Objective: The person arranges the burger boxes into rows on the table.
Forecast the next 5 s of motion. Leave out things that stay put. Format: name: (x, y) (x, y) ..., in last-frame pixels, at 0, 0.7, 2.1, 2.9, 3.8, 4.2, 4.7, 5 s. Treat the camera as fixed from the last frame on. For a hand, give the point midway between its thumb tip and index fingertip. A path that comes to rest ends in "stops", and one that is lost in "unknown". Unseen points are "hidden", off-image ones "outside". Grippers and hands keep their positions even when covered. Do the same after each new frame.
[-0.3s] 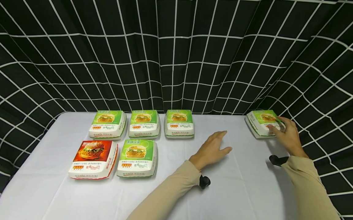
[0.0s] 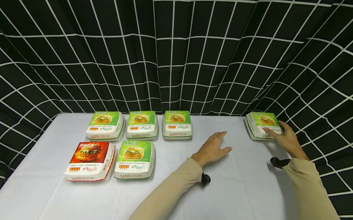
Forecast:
green and white burger box: (263, 125) (258, 131) (246, 140) (235, 145) (218, 150) (210, 153) (197, 156) (191, 157)
left hand: (233, 139) (238, 139) (238, 143) (228, 148) (210, 153) (202, 155) (190, 156) (183, 157)
right hand: (277, 124) (271, 131) (260, 139) (249, 142) (231, 146) (223, 149) (211, 155) (205, 158)

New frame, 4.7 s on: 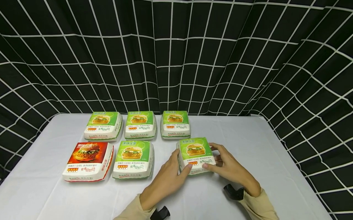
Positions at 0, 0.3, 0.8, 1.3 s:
green and white burger box: (196, 155) (190, 156) (183, 157) (180, 157)
left hand: (189, 156) (182, 156) (174, 155) (173, 154)
right hand: (209, 155) (204, 157) (198, 160) (197, 160)

